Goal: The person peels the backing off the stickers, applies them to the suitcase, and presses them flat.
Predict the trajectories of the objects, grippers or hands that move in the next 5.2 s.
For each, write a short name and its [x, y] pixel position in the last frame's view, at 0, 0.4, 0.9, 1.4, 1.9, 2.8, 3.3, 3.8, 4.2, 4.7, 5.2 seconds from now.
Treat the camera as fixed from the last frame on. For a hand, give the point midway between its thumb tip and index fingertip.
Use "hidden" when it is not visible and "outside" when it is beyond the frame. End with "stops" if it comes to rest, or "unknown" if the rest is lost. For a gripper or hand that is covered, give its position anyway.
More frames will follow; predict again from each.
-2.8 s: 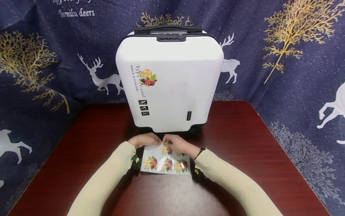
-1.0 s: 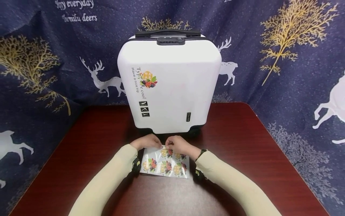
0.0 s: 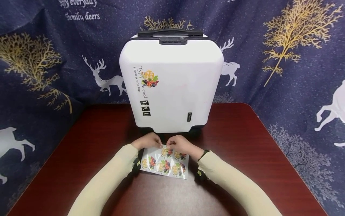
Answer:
fruit sticker: [167, 152] [166, 152] [168, 152] [171, 152] [170, 150] [169, 148] [168, 146] [168, 142] [169, 136] [172, 127] [173, 121]
right hand: [167, 148] [168, 149] [170, 149] [171, 148] [171, 146] [171, 145] [171, 144] [172, 140] [175, 134] [178, 125] [179, 120]

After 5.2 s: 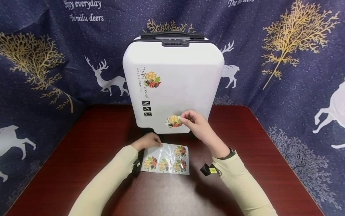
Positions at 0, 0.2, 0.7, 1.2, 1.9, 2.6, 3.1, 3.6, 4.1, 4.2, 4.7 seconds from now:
fruit sticker: [174, 121] [175, 119] [177, 109] [176, 100] [176, 93] [175, 86] [175, 83] [175, 81] stops
right hand: [180, 120] [181, 118] [184, 108] [184, 100] [183, 93] [183, 85] [182, 83] [182, 81] stops

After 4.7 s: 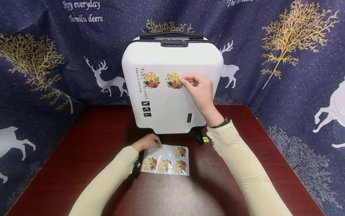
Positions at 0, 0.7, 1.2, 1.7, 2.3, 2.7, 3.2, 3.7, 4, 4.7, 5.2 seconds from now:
right hand: [181, 79] [180, 79] [180, 79] [181, 78] [183, 78] [183, 78] [185, 81] [186, 86] [188, 90] [187, 104] [185, 115]

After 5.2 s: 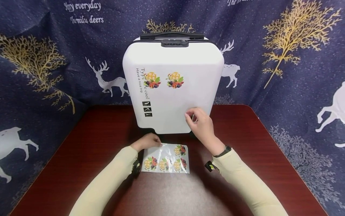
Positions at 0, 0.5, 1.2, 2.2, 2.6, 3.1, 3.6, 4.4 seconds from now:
left hand: [160, 146] [159, 146] [159, 146] [160, 146] [159, 146] [159, 146] [164, 144] [171, 146]
right hand: [185, 115] [186, 123] [185, 135] [181, 145] [181, 146] [181, 149] stops

